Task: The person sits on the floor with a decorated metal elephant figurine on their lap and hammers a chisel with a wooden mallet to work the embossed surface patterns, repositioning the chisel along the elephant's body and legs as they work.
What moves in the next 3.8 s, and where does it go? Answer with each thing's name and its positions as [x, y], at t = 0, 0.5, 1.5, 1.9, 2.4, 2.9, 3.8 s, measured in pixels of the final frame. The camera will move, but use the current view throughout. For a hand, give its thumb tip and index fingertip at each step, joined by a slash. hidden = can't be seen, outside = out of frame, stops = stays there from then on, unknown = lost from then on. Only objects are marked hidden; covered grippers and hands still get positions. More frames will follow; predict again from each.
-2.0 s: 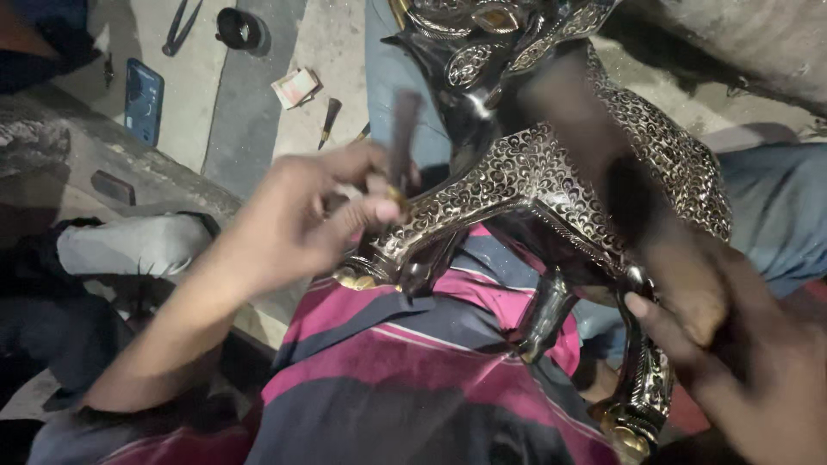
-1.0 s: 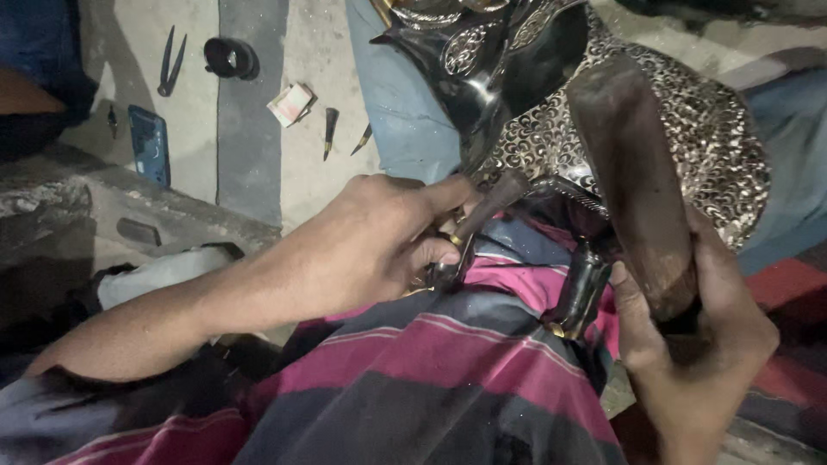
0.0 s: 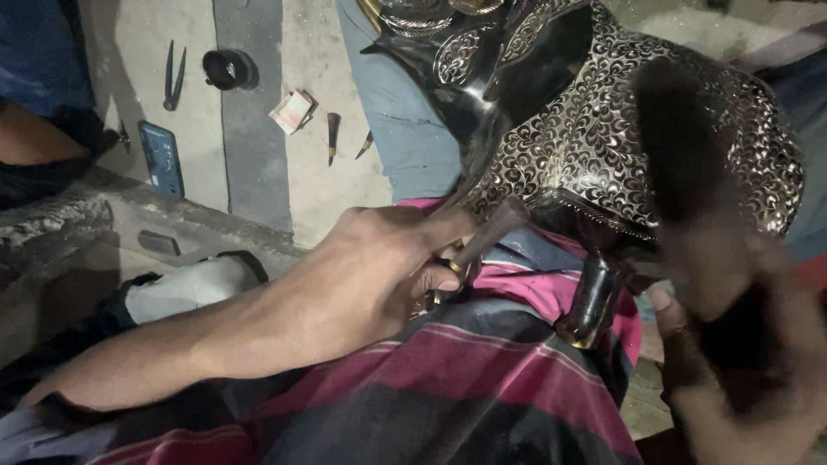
wooden block mallet: [698, 207] [690, 205] [628, 230] [625, 241] [698, 212] [761, 182] [725, 210]
left hand: [438, 283]/[473, 251] [445, 289]/[456, 262] [444, 291]/[456, 268] [416, 284]/[471, 253] [413, 276]/[466, 259] [405, 282]/[469, 250] [429, 298]/[460, 258]
right hand: [676, 319]/[748, 236] [650, 323]/[685, 237] [660, 313]/[697, 232] [661, 318]/[688, 237] [671, 329]/[692, 243] [665, 338]/[694, 249] [689, 316]/[723, 230]

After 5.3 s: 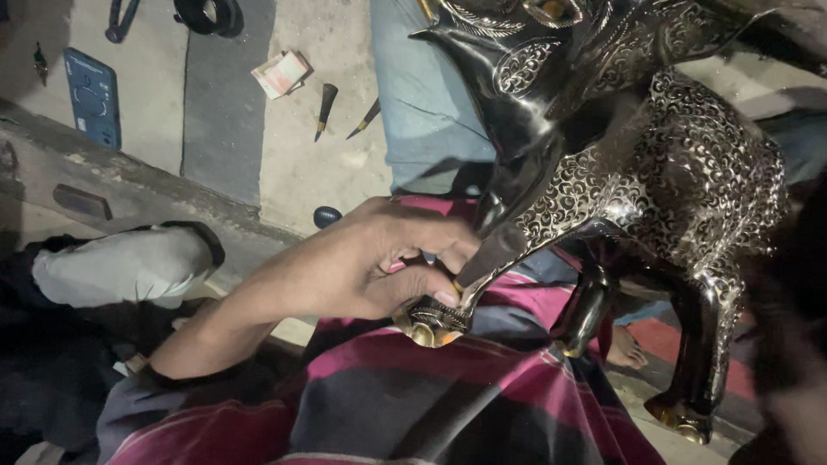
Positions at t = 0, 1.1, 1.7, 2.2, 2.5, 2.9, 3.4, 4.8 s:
steel chisel with brass tip: [488, 258] [480, 256] [469, 254] [415, 162] [514, 156] [788, 283] [719, 386] [700, 384]
wooden block mallet: [795, 271] [745, 186] [795, 108] outside outside outside [793, 431] outside
left hand: [447, 292]/[480, 264] [450, 289]/[472, 276] [448, 287]/[466, 285] [437, 215]/[437, 197] [515, 208]/[517, 184] [721, 320]/[759, 287] [679, 386]/[732, 384] [667, 369]/[698, 373]
right hand: [700, 303]/[739, 232] [717, 281]/[748, 212] [749, 285]/[777, 214] [792, 307]/outside [811, 329]/outside [737, 307]/[806, 336] [716, 362]/[742, 376] outside/[812, 462]

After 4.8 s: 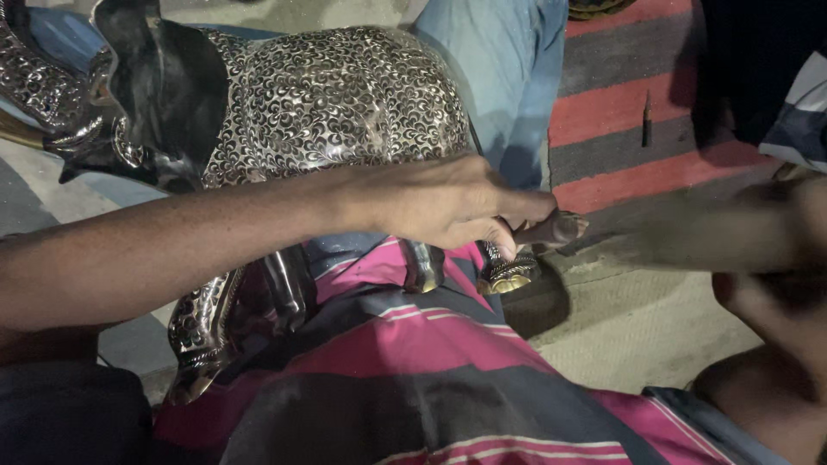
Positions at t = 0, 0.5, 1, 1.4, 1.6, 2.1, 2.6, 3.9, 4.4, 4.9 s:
steel chisel with brass tip: [543, 232] [537, 246] [540, 252] [537, 250] [532, 246] [536, 243] [541, 245] [537, 225] [530, 229] [536, 225]
wooden block mallet: [724, 239] [803, 265] [782, 305] [783, 304] [667, 259] [677, 262] [776, 260] [674, 235] [655, 234] [661, 237]
left hand: [510, 242]/[536, 224] [504, 235]/[549, 223] [486, 234]/[540, 232] [483, 239]/[537, 234] [499, 246]/[550, 231] [482, 231]/[542, 226] [499, 248]/[541, 228] [486, 210]/[556, 205] [480, 220]/[531, 208] [488, 220]/[538, 207]
right hand: [724, 272]/[720, 211] [714, 282]/[724, 239] [700, 295]/[693, 241] [700, 278]/[723, 245] [698, 276]/[722, 244] [691, 274]/[715, 243] [685, 260]/[712, 231] [670, 229]/[701, 205] [662, 223]/[691, 202] [654, 220]/[682, 201]

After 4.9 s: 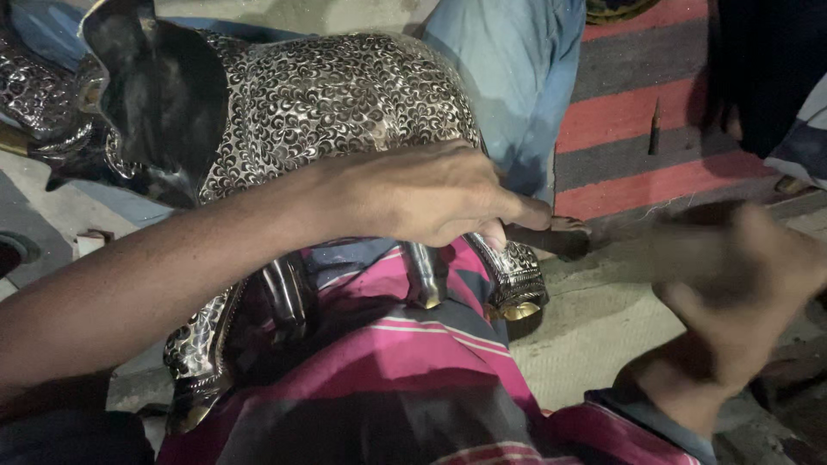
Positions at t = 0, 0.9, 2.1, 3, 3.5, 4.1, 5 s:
steel chisel with brass tip: [545, 240] [543, 233] [541, 224] [524, 217] [518, 207] [483, 207] [477, 199]
wooden block mallet: [672, 256] [655, 241] [736, 244] [727, 235] [723, 229] [610, 218] [605, 200]
left hand: [496, 233]/[548, 222] [492, 224]/[535, 211] [492, 206]/[535, 203] [455, 197]/[496, 200] [447, 208]/[509, 182] [434, 199]/[478, 195] [418, 187]/[474, 181]
right hand: [665, 238]/[696, 221] [651, 230]/[681, 214] [636, 224]/[664, 209] [632, 216]/[661, 204] [628, 212]/[657, 200] [617, 204]/[646, 194] [609, 202]/[648, 177]

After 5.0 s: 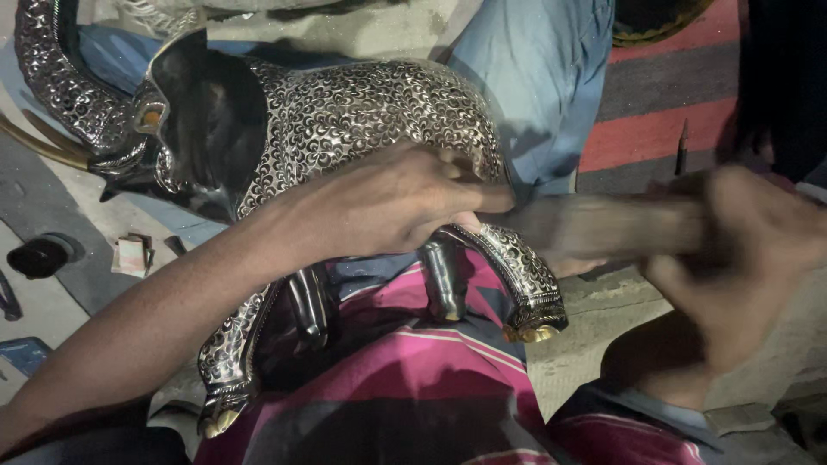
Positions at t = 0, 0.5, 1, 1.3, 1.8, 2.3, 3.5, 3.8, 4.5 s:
steel chisel with brass tip: [498, 220] [505, 213] [491, 202] [484, 202] [475, 199] [465, 195] [470, 178] [474, 179] [447, 193]
wooden block mallet: [627, 226] [676, 222] [674, 216] [623, 205] [563, 189] [625, 188] [566, 143] [577, 156] [517, 152]
left hand: [440, 205]/[496, 203] [440, 212]/[498, 193] [432, 202]/[456, 205] [445, 213]/[459, 196] [448, 213]/[449, 193] [424, 204]/[440, 195] [413, 205]/[446, 174] [419, 208]/[453, 174] [404, 222]/[449, 174]
right hand: [631, 228]/[672, 205] [629, 234]/[671, 201] [631, 240]/[666, 197] [624, 228]/[661, 184] [616, 225]/[657, 179] [604, 208]/[653, 173] [551, 179]/[600, 157] [563, 173]/[604, 157] [548, 189]/[591, 166]

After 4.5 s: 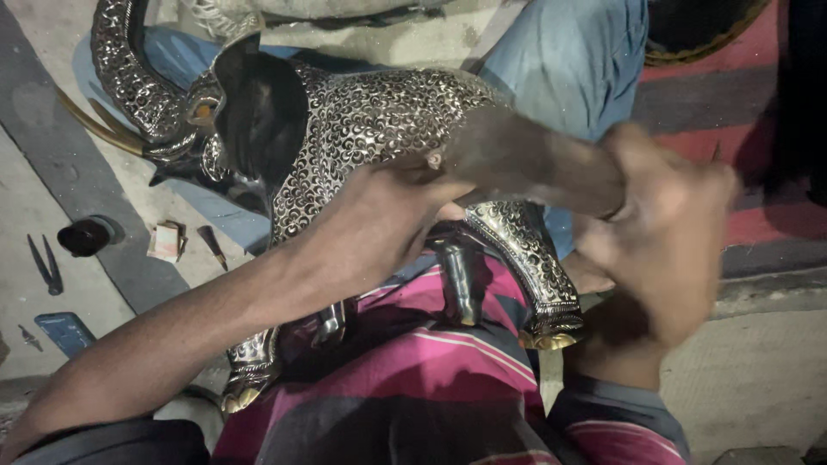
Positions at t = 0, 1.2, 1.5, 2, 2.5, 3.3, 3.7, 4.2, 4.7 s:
steel chisel with brass tip: [470, 198] hidden hidden hidden hidden hidden [446, 215] hidden hidden
wooden block mallet: [543, 161] [477, 179] [538, 187] [516, 240] [471, 199] [455, 201] [491, 285] [415, 229] [413, 220]
left hand: [426, 224]/[474, 180] [395, 231]/[429, 218] [389, 226]/[419, 218] [407, 223]/[435, 206] [399, 236]/[401, 225] [394, 252]/[407, 231] [381, 259]/[408, 218] [384, 253]/[398, 226] [379, 259]/[402, 230]
right hand: [571, 199]/[616, 179] [544, 207]/[586, 195] [540, 209]/[573, 189] [524, 196]/[557, 179] [536, 194]/[569, 169] [534, 198]/[558, 170] [518, 220]/[566, 193] [512, 229]/[476, 130] [502, 214]/[470, 155]

